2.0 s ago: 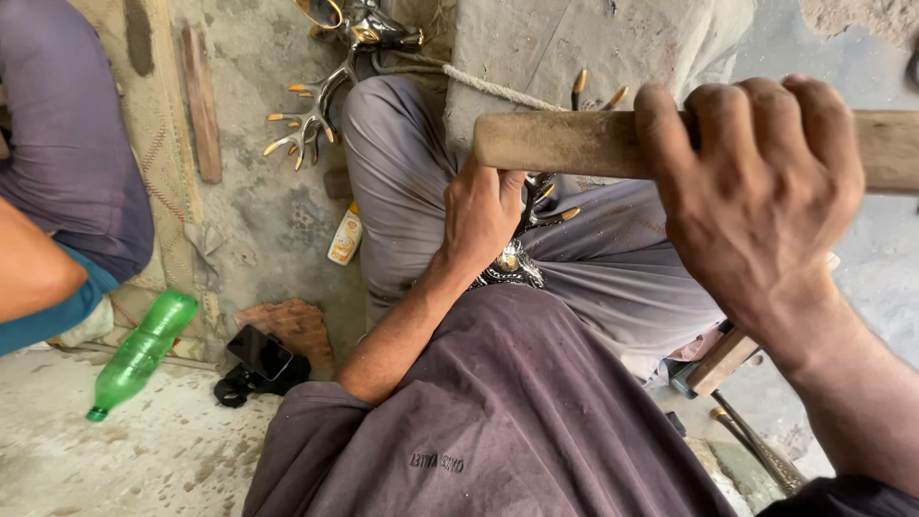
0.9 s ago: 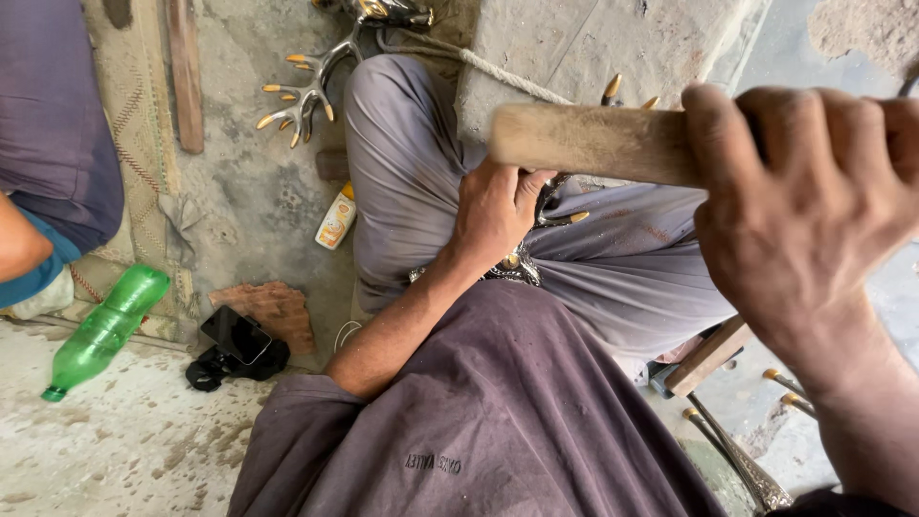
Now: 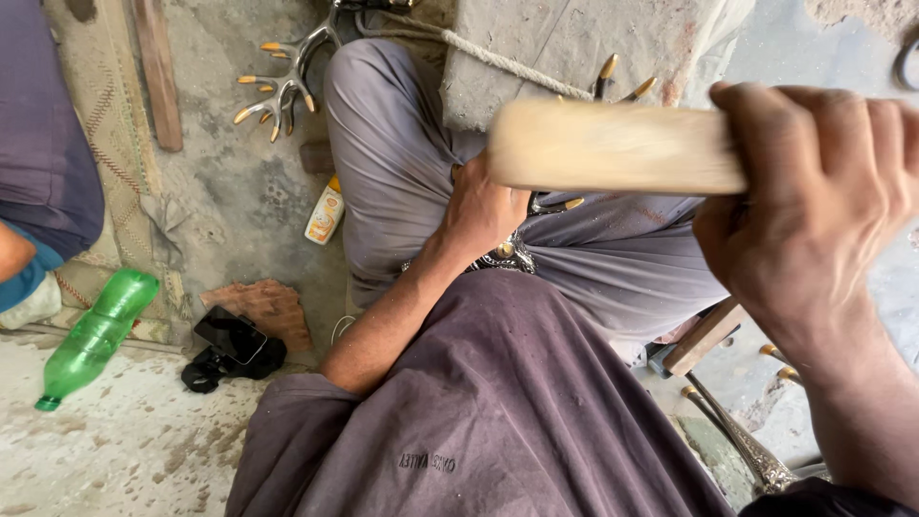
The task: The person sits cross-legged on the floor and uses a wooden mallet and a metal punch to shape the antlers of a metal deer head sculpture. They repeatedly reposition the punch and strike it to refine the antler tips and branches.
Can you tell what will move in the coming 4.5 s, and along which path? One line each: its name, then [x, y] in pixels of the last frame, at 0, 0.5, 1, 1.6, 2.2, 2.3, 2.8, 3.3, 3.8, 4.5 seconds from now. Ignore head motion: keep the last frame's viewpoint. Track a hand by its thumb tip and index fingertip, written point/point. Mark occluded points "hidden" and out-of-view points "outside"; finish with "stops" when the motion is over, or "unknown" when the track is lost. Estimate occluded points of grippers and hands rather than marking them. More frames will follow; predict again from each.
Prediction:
wooden mallet: [704, 149] [779, 113] [738, 79] [789, 62] [776, 61] [767, 64] [771, 104] [807, 138] outside outside
metal punch: hidden [542, 89] [550, 93] [559, 99] [541, 95] [538, 94] [525, 90] [587, 100] [622, 15] [639, 39]
left hand: [542, 166]/[532, 149] [571, 100]/[548, 74] [576, 105]/[560, 87] [583, 111]/[566, 103] [577, 114]/[557, 108] [577, 118]/[558, 100] [575, 120]/[556, 112] [605, 130]/[598, 104] [651, 51]/outside [660, 66]/[655, 9]
right hand: [752, 128]/[743, 110] [835, 152]/[855, 71] [825, 95]/[786, 30] [837, 123]/[804, 34] [803, 108]/[823, 1] [838, 111]/outside [818, 114]/[770, 42] [867, 175]/[852, 128] outside outside

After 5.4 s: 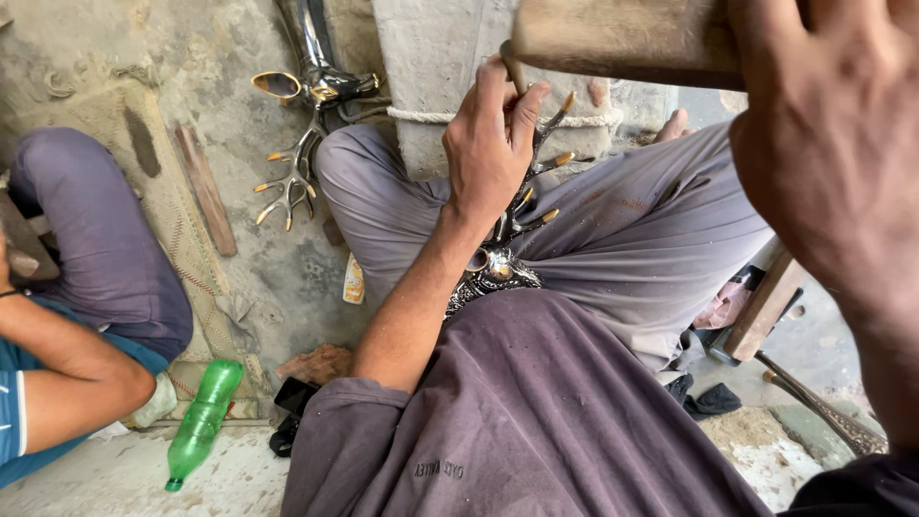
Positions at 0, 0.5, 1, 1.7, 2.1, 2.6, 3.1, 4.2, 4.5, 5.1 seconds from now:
wooden mallet: [711, 36] [710, 40] [701, 35] [847, 201] [796, 246] [785, 269] stops
metal punch: [514, 72] [531, 75] [516, 87] [399, 201] [468, 277] [489, 368] [480, 438] [277, 443] [334, 381] [442, 297]
engraved metal deer head sculpture: [505, 233] [505, 233] [505, 233] [505, 233] [502, 249] [523, 333] [559, 410] [388, 336] [422, 319] [482, 235]
left hand: [541, 89]/[516, 71] [552, 99]/[535, 72] [545, 104]/[523, 99] [424, 202]/[417, 194] [474, 262]/[470, 258] [492, 358]/[488, 353] [509, 414]/[507, 404] [297, 390]/[320, 361] [351, 340]/[379, 319] [454, 282]/[453, 267]
right hand: [802, 88]/[791, 26] [805, 41]/outside [775, 52]/[730, 22] [786, 232]/[822, 215] [749, 267]/[761, 244] [506, 387]/[528, 345] [601, 423]/[612, 369] [718, 363]/[714, 338] [606, 378]/[577, 306] [539, 251]/[541, 238]

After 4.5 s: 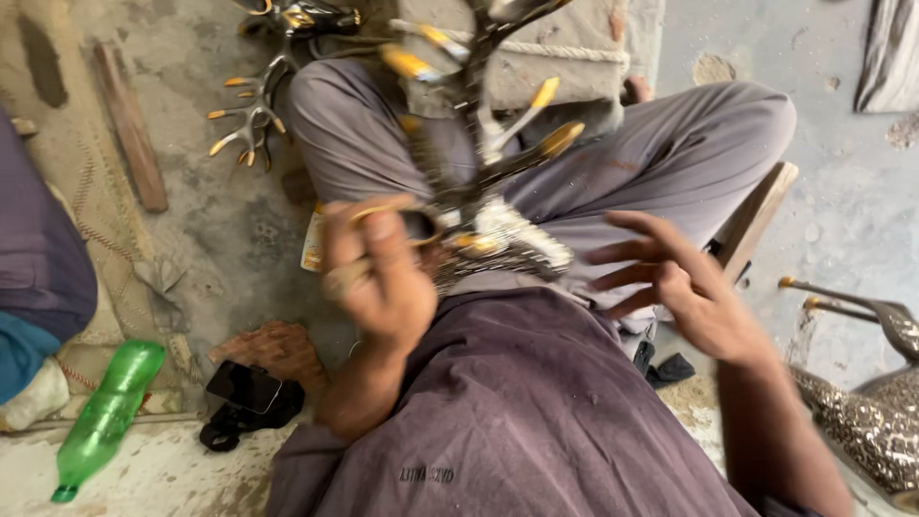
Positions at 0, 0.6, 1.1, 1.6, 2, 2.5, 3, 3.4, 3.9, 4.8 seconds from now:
wooden mallet: [754, 223] [754, 223] [754, 223] [754, 223] [732, 223] [774, 38] [710, 50] [710, 41] [747, 67] outside
metal punch: [347, 279] [448, 224] [408, 206] outside outside outside outside outside outside outside
engraved metal deer head sculpture: [467, 201] [498, 157] [493, 143] stops
left hand: [376, 223]/[404, 210] [463, 206]/[462, 190] [432, 189]/[420, 181] outside outside outside outside outside outside outside
right hand: [666, 275]/[610, 221] [549, 183]/[549, 173] [722, 116]/[731, 106] [656, 187]/[698, 186] [704, 212]/[750, 201] [763, 37]/outside [783, 30]/outside [765, 31]/outside [738, 79]/[733, 28] outside

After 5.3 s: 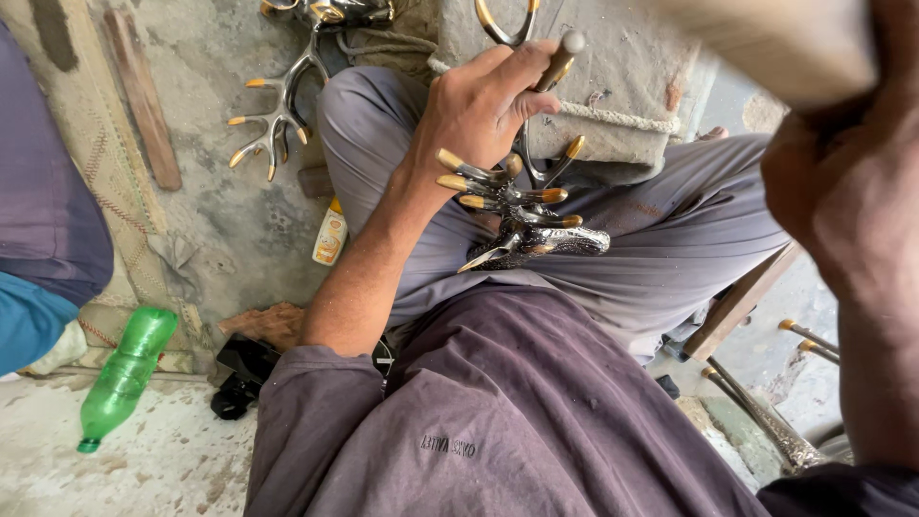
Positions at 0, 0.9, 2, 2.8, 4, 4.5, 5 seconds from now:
wooden mallet: [804, 50] [752, 48] [789, 111] [757, 132] [753, 138] [714, 126] [724, 134]
metal punch: [559, 63] [543, 72] [540, 103] [519, 126] [498, 148] [507, 145] [518, 147]
left hand: [561, 104]/[556, 52] [554, 109]/[541, 67] [549, 140]/[535, 101] [541, 143]/[526, 123] [534, 163]/[515, 144] [532, 159]/[519, 136] [536, 168]/[533, 134]
right hand: [831, 99]/[834, 32] [838, 98]/[843, 9] [795, 131]/[780, 97] [772, 120]/[764, 81] [795, 156]/[783, 139] [773, 136]/[750, 104] [780, 141]/[763, 122]

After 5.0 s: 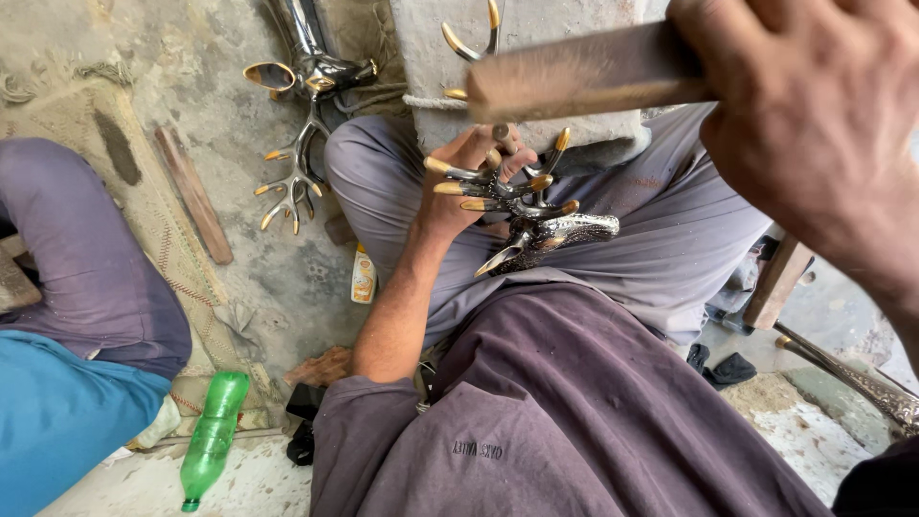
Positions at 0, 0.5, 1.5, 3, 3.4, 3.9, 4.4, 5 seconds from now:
wooden mallet: [675, 65] [666, 48] [780, 127] [818, 145] [810, 128] [788, 189] [811, 173] [771, 195]
metal punch: [504, 141] [499, 151] [465, 98] [629, 130] [619, 130] [626, 139] [615, 138] [602, 152]
left hand: [528, 157]/[514, 125] [536, 161]/[513, 145] [501, 131]/[484, 100] [611, 158]/[633, 110] [610, 161]/[626, 118] [607, 164]/[634, 116] [602, 168]/[626, 128] [588, 179]/[605, 142]
right hand: [744, 57]/[716, 43] [737, 92]/[716, 20] [798, 163]/[816, 116] [802, 171]/[836, 120] [799, 172]/[830, 118] [800, 207]/[811, 158] [783, 202]/[813, 155] [798, 207]/[793, 163]

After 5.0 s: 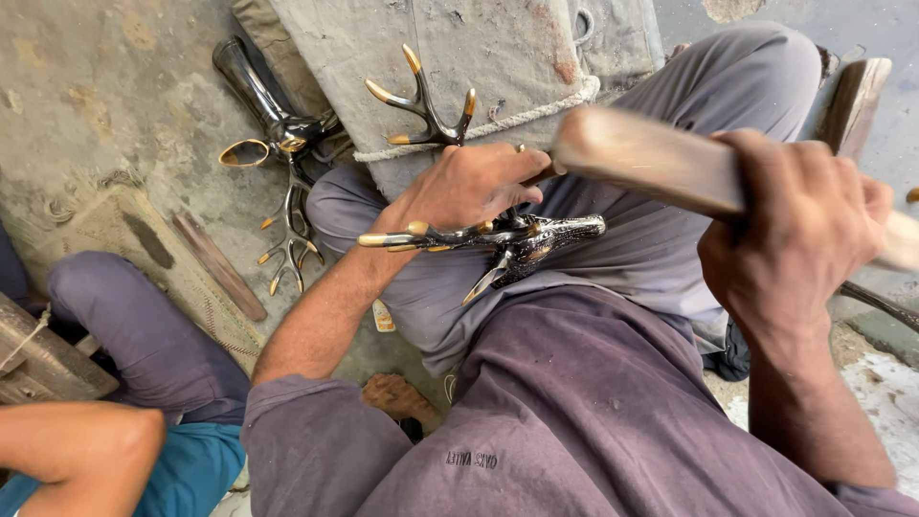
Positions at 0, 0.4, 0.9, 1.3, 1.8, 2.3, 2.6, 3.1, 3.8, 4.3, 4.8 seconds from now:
wooden mallet: [725, 181] [736, 149] [728, 146] [694, 128] [648, 133] [675, 124] [670, 118] [599, 95] [632, 133] [707, 17] outside
metal punch: [546, 171] [549, 170] [463, 167] [484, 200] [490, 190] [494, 193] [421, 186] [465, 179] [452, 181] [347, 80] outside
left hand: [540, 199]/[545, 162] [537, 193]/[546, 158] [500, 196]/[483, 168] [505, 205]/[487, 179] [509, 205]/[501, 185] [513, 207]/[497, 181] [466, 190]/[442, 181] [495, 191]/[469, 179] [480, 193]/[463, 178] [399, 79]/[357, 56] [467, 5]/outside
right hand: [757, 187]/[739, 145] [743, 206]/[748, 153] [762, 197]/[757, 157] [753, 160]/[722, 121] [707, 145]/[672, 107] [648, 166]/[650, 120] [732, 140]/[695, 92] [655, 121]/[626, 64] [705, 118]/[658, 75] [740, 67]/[744, 8] outside

